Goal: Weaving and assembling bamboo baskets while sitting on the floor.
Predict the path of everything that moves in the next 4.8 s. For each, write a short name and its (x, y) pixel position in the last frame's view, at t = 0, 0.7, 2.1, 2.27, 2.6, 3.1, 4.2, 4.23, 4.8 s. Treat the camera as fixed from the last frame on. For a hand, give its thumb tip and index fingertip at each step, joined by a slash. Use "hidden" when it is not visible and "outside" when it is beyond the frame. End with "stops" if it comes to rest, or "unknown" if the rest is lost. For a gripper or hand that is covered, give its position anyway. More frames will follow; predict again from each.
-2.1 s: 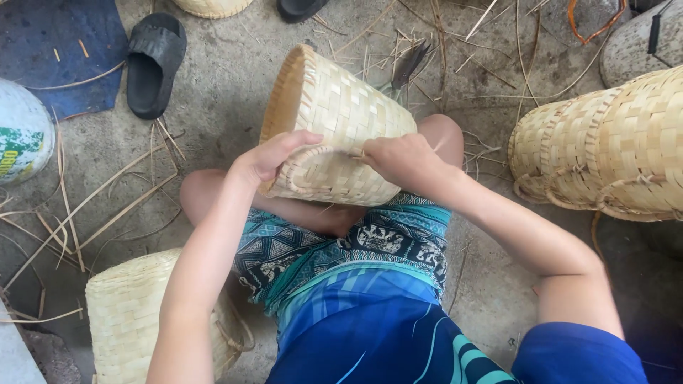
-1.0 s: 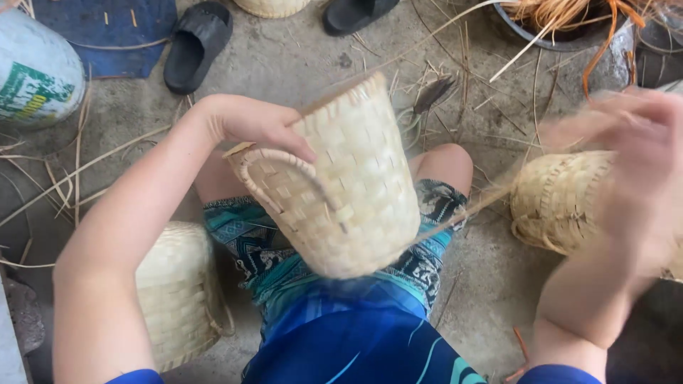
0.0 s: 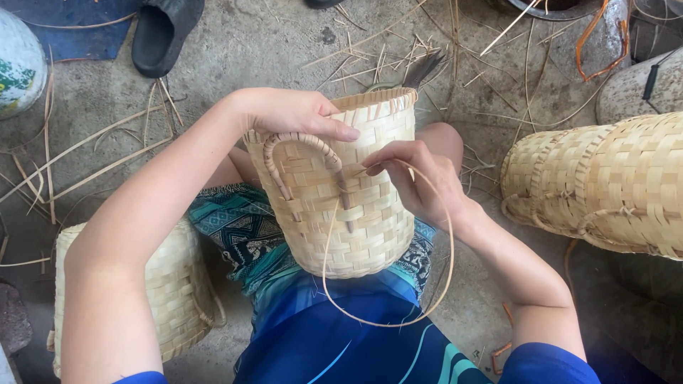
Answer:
woven bamboo basket with handles: (336, 187) (355, 197) (370, 161) (350, 195) (348, 189) (379, 184) (314, 47) (308, 52) (330, 103)
thin bamboo binding strip: (400, 324) (362, 366) hidden (387, 83) (369, 57) (383, 96) hidden hidden (351, 172)
left hand: (354, 139)/(346, 149) (390, 182)/(352, 180) (404, 165)/(373, 158) (381, 147)/(365, 135) (346, 201)/(355, 87) (363, 203)/(402, 126) (321, 154)/(336, 136) (321, 153)/(332, 140) (340, 195)/(349, 176)
right hand: (384, 163)/(384, 154) (398, 165)/(394, 156) unknown

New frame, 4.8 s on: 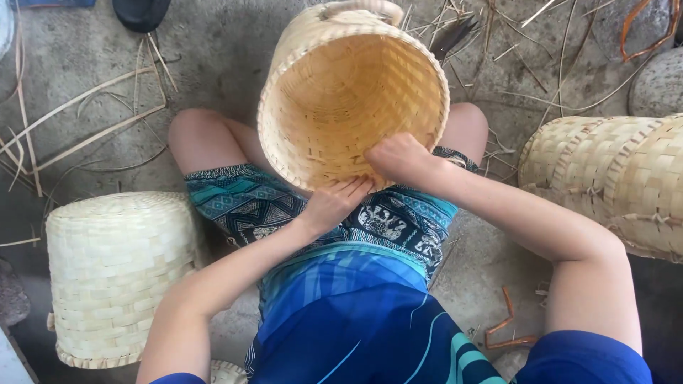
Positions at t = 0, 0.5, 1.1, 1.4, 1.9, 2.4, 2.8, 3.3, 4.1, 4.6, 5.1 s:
woven bamboo basket with handles: (352, 98) (359, 94) (300, 45) (343, 75) (336, 84) (363, 78) (337, 81) (339, 82) (354, 71) (365, 93) (372, 94)
thin bamboo binding strip: (368, 174) (437, 166) (361, 130) (350, 93) (371, 67) (497, 86) (377, 142) (374, 188) (361, 146) (393, 126) (363, 123)
left hand: (357, 199)/(368, 180) (357, 194)/(365, 183) (343, 121)/(328, 130) (305, 93)/(312, 91) (303, 99)/(313, 95) (325, 98)/(338, 96) (336, 118)/(339, 112) (338, 117)/(345, 106) (361, 163)/(358, 160) (364, 183)/(368, 165) (365, 191)/(357, 164)
right hand: (381, 163)/(383, 162) (372, 176)/(370, 170) (386, 94)/(387, 81) (368, 118)/(363, 108) (364, 84)/(362, 73) outside (405, 151)/(401, 160) (394, 149)/(398, 156) (360, 134)/(371, 139) (413, 49)/(404, 39) (359, 136)/(363, 134)

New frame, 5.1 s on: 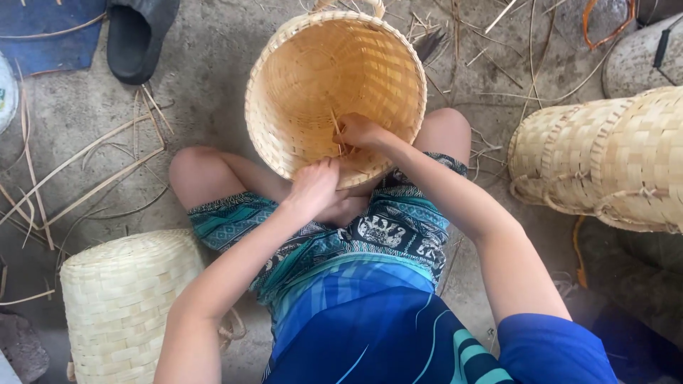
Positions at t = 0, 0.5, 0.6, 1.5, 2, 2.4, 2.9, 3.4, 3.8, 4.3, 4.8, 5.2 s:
woven bamboo basket with handles: (336, 98) (330, 100) (334, 98) (317, 80) (320, 77) (284, 79) (373, 152) (370, 153) (275, 76) (315, 99) (338, 102) (340, 103)
thin bamboo binding strip: (336, 128) (330, 125) (329, 125) (339, 140) (345, 134) (220, 118) (240, 144) (238, 152) (351, 162) (339, 195) stops
left hand: (344, 192)/(333, 167) (324, 160)/(332, 154) (327, 158)/(335, 154) (326, 147)/(327, 140) (336, 177)/(328, 150) (311, 133)/(305, 141) (329, 158)/(347, 154) (331, 169)/(342, 167) (324, 168)/(315, 165) (326, 187)/(324, 191) (323, 179)/(327, 156) (327, 184)/(330, 165)
right hand: (334, 140)/(338, 138) (337, 150)/(337, 148) (337, 145)/(338, 145) (343, 143)/(336, 130) (347, 138)/(350, 135) (378, 147)/(379, 137) (358, 189)/(367, 189) (376, 169)/(376, 179) (370, 162)/(374, 154) (324, 134)/(328, 138) (338, 139)/(339, 151) (337, 139)/(339, 148)

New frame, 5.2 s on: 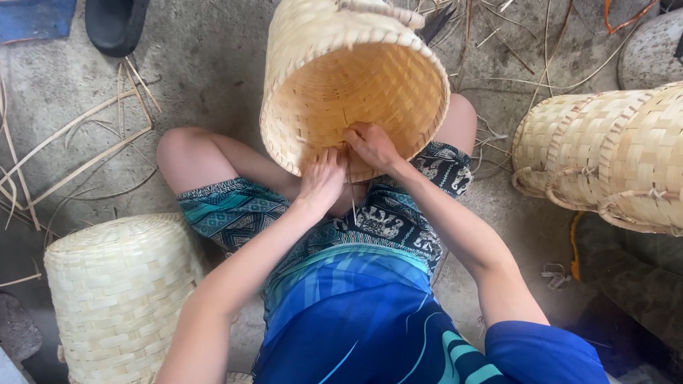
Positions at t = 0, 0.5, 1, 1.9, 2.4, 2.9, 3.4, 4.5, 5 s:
woven bamboo basket with handles: (352, 91) (344, 90) (343, 90) (316, 50) (321, 38) (310, 33) (306, 45) (307, 13) (294, 28)
thin bamboo binding strip: (351, 187) (367, 191) (362, 175) (336, 236) (338, 217) (344, 205) (352, 174) (341, 174) (354, 147)
large metal scissors: (435, 26) (435, 26) (435, 26) (435, 26) (421, 48) (476, 57) (432, 113) (426, 58) (457, 61)
left hand: (335, 175)/(339, 156) (359, 174)/(354, 149) (363, 179)/(356, 139) (361, 145)/(344, 127) (359, 132)/(355, 117) (342, 113)/(344, 93) (334, 111)/(330, 83) (342, 119)/(339, 112) (296, 64)/(293, 60)
right hand: (348, 130)/(349, 139) (349, 129)/(356, 130) (366, 183)/(381, 185) (427, 87)/(418, 96) (397, 68)/(418, 72) (446, 65)/(453, 71) (457, 122)/(469, 88) (409, 82)/(401, 92) (414, 176)/(392, 192)

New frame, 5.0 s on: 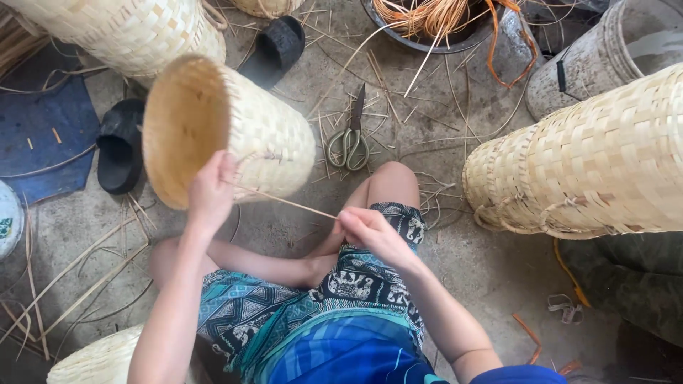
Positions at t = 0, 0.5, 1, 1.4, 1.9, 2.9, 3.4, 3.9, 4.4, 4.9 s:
woven bamboo basket with handles: (227, 133) (281, 179) (275, 184) (288, 191) (294, 182) (292, 187) (294, 191) (293, 183) (280, 186) (257, 169)
thin bamboo binding strip: (288, 203) (408, 85) (290, 177) (309, 266) (398, 166) (291, 59) (272, 140) (302, 133) (268, 123) (279, 179)
left hand: (232, 156)/(235, 155) (207, 171)/(234, 163) (245, 188)/(252, 160) (284, 174)/(297, 176) (298, 189)/(305, 181) (301, 184)/(317, 186) (284, 177)/(302, 170) (301, 177)/(315, 178) (289, 194)/(302, 193) (225, 174)/(254, 159)
right hand: (342, 213)/(334, 233) (345, 159)/(340, 154) (299, 177)/(295, 169) (307, 161)/(302, 156) (309, 151)/(307, 147) (304, 221)/(300, 215) (314, 217)/(313, 204) (315, 220)/(313, 209) (319, 161)/(315, 148) (298, 171)/(286, 163)

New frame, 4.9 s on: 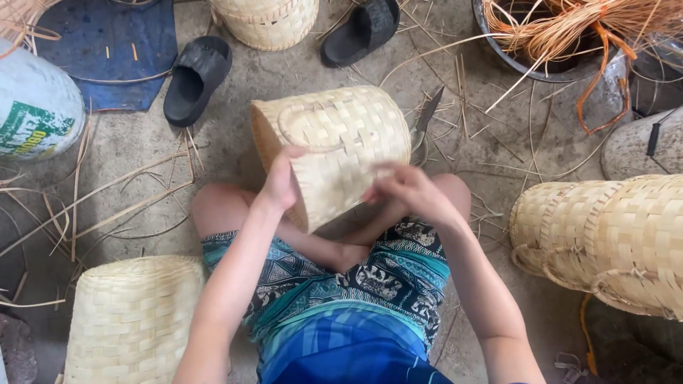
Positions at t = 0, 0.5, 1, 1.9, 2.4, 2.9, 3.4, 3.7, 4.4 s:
woven bamboo basket with handles: (333, 155) (349, 149) (347, 150) (347, 155) (348, 155) (347, 157) (347, 154) (347, 153) (349, 149)
thin bamboo binding strip: (357, 176) (354, 132) (352, 131) (359, 139) (358, 136) (356, 137) (350, 136) (348, 135) hidden
left hand: (303, 150)/(332, 143) (314, 152)/(326, 146) (316, 152)/(326, 147) (316, 158)/(325, 150) (314, 158)/(325, 150) (313, 160)/(324, 151) (316, 159)/(325, 149) (317, 159)/(326, 151) (320, 148)/(311, 128)
right hand: (381, 175)/(369, 161) (347, 155)/(351, 152) (341, 156)/(344, 150) (343, 162)/(346, 159) (342, 155)/(348, 158) (339, 157)/(345, 157) (339, 159)/(344, 157) (335, 155)/(344, 149) (390, 134)/(393, 128)

